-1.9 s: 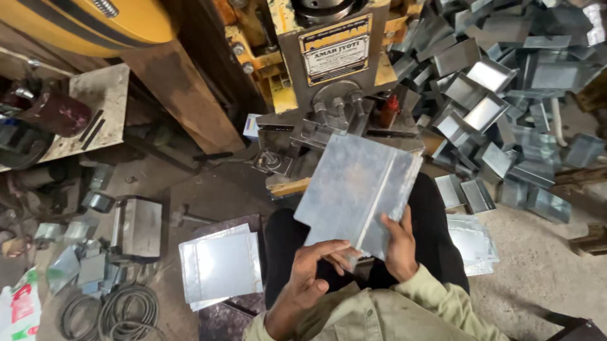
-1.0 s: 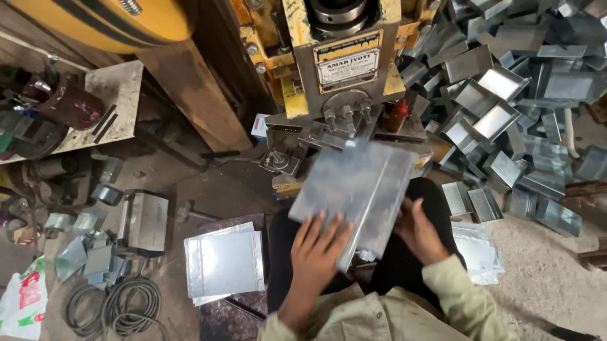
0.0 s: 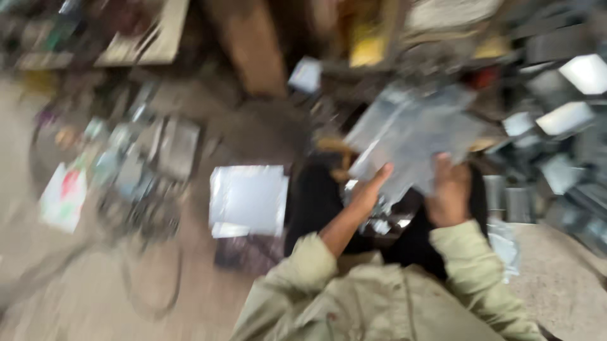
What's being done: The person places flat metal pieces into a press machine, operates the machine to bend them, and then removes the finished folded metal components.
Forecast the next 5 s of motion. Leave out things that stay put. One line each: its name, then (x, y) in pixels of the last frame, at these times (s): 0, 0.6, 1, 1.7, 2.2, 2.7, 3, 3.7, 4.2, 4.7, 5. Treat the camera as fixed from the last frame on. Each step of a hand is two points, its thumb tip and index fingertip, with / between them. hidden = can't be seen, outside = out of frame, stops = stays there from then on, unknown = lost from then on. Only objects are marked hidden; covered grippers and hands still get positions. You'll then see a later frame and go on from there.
flat galvanized metal sheet: (414, 140) (584, 228) outside (504, 249) stops
flat galvanized metal sheet: (249, 199) (251, 203) (250, 204) (221, 160) (411, 179) (419, 142) (419, 142) (409, 147) (403, 163) (418, 164) (431, 136)
left hand: (386, 162)/(388, 159) (258, 212)/(240, 215) (264, 213)/(251, 213) (222, 206)/(210, 203) (363, 167)/(359, 149) (383, 193)/(408, 170) (381, 180)/(405, 166) (387, 178)/(375, 160) (384, 195)/(375, 174) (375, 246)/(396, 208) (386, 177)/(419, 157)
right hand: (439, 159)/(435, 158) outside outside (551, 251)/(553, 243) (412, 218)/(413, 202) (428, 167)/(422, 157) (444, 172)/(426, 160) (432, 162)/(434, 148) (449, 167)/(459, 153) (432, 181)/(433, 166) (437, 148)/(434, 138)

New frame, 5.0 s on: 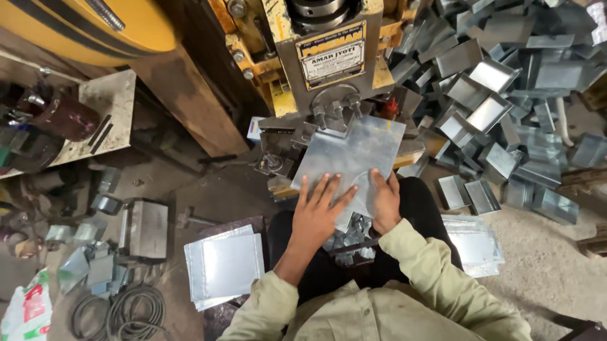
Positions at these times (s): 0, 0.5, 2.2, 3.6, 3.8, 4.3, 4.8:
flat galvanized metal sheet: (349, 169) (345, 209) hidden (452, 237) stops
flat galvanized metal sheet: (228, 265) (228, 265) (226, 269) (203, 236) (266, 216) (343, 196) (340, 176)
left hand: (335, 209)/(355, 185) (324, 252)/(323, 238) (241, 284)/(232, 294) (201, 275)/(191, 276) (237, 262)/(232, 254) (290, 215)/(279, 201) (328, 210)/(346, 188)
right hand: (376, 171)/(372, 163) (375, 222)/(372, 207) unknown

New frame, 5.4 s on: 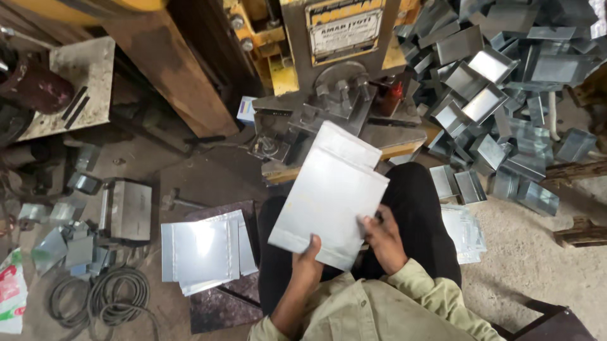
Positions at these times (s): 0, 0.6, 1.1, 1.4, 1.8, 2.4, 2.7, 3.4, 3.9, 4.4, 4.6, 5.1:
flat galvanized metal sheet: (329, 197) (340, 167) (369, 198) (347, 174) (349, 152) (347, 193) (344, 156) (428, 177) outside (460, 234) stops
flat galvanized metal sheet: (197, 250) (197, 250) (197, 250) (197, 250) (197, 250) (197, 250) (197, 250) (191, 250) (205, 249) (205, 210) (295, 203) (341, 193)
left hand: (317, 236)/(315, 224) (334, 188)/(324, 175) (316, 274)/(335, 237) (343, 271)/(350, 225) (338, 191)/(357, 170) (326, 234)/(328, 222) (328, 185)/(323, 176) (209, 245)/(189, 268) (202, 259)/(197, 263) (188, 260)/(186, 263) (250, 241)/(246, 231) (307, 193)/(312, 194)
right hand: (368, 218)/(365, 203) (399, 156)/(394, 147) (375, 219)/(384, 198) (372, 189)/(372, 174) (373, 159)/(369, 151) (368, 214)/(371, 196) (373, 162)/(374, 149) (455, 193)/(475, 171) outside (500, 238)/(509, 237) (474, 206)/(467, 198) (377, 227)/(388, 197)

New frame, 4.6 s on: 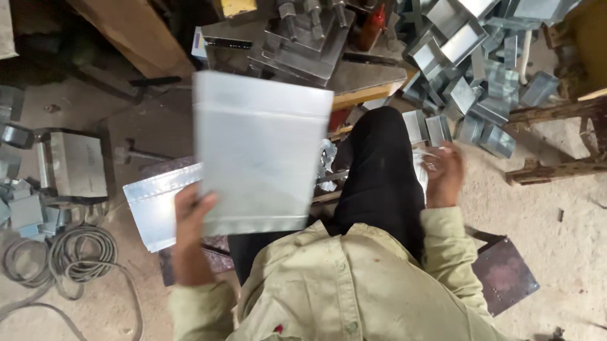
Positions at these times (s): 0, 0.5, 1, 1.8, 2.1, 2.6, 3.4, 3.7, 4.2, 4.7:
flat galvanized metal sheet: (260, 153) (314, 141) (316, 107) (306, 148) (312, 116) (312, 108) (330, 139) (322, 96) (318, 113) (316, 122)
left hand: (213, 196)/(208, 185) (274, 142)/(280, 143) (313, 179)/(323, 137) (296, 183)/(300, 175) (309, 153)/(307, 145) (306, 131)/(288, 117) (290, 242)/(317, 194) (314, 183)/(321, 140) (301, 163)/(319, 146) (299, 164)/(294, 148)
right hand: (448, 152)/(441, 143) (350, 176)/(362, 145) (349, 123)/(346, 111) (344, 164)/(342, 148) (352, 117)/(348, 104) (382, 99)/(403, 72) (350, 161)/(356, 141) (348, 100)/(348, 86) (379, 110)/(350, 103) (346, 138)/(346, 119)

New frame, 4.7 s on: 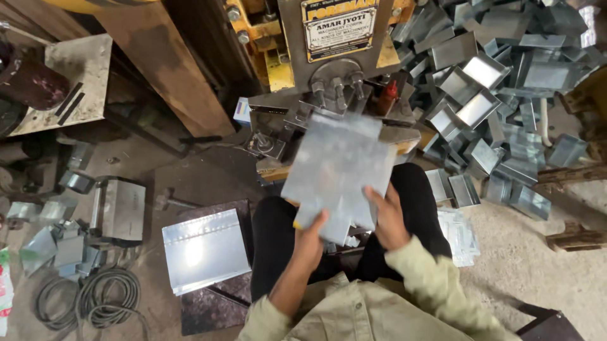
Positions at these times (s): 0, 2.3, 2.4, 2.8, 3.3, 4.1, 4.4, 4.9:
flat galvanized metal sheet: (340, 175) (458, 234) stops
flat galvanized metal sheet: (206, 251) (245, 205) (281, 195) (333, 186) (334, 174) (331, 180) (322, 199) (333, 196)
left hand: (324, 214)/(319, 200) (166, 236)/(164, 235) (207, 221)/(210, 212) (261, 234)/(256, 212) (332, 238)/(330, 212) (312, 211)/(328, 193) (313, 230)/(305, 219) (329, 232)/(320, 217)
right hand: (367, 191)/(367, 174) (416, 220)/(403, 211) (374, 236)/(359, 220) (358, 216)/(363, 203) (357, 195)/(365, 173) (384, 177)/(360, 170) (359, 209)/(359, 202) (365, 208)/(368, 190)

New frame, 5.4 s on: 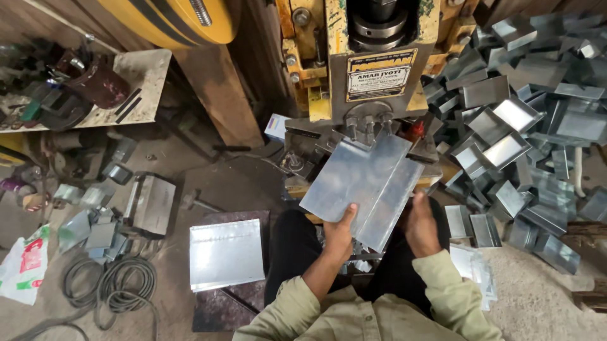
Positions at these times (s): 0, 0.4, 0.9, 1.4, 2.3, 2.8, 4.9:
flat galvanized metal sheet: (362, 189) (359, 189) (360, 185) (368, 219) (366, 185) (363, 216) (470, 271)
flat galvanized metal sheet: (227, 254) (227, 254) (227, 254) (227, 254) (227, 254) (227, 254) (289, 230)
left hand: (354, 207)/(345, 195) (353, 207)/(344, 197) (353, 205)/(341, 192) (336, 303)/(369, 278) (345, 223)/(362, 209) (344, 248)/(342, 235) (211, 247)/(206, 244)
right hand: (415, 195)/(412, 183) (413, 188)/(410, 168) (402, 182)/(394, 166) (384, 247)/(391, 230) (405, 202)/(388, 193) (391, 232)/(388, 219) (428, 249)/(421, 238)

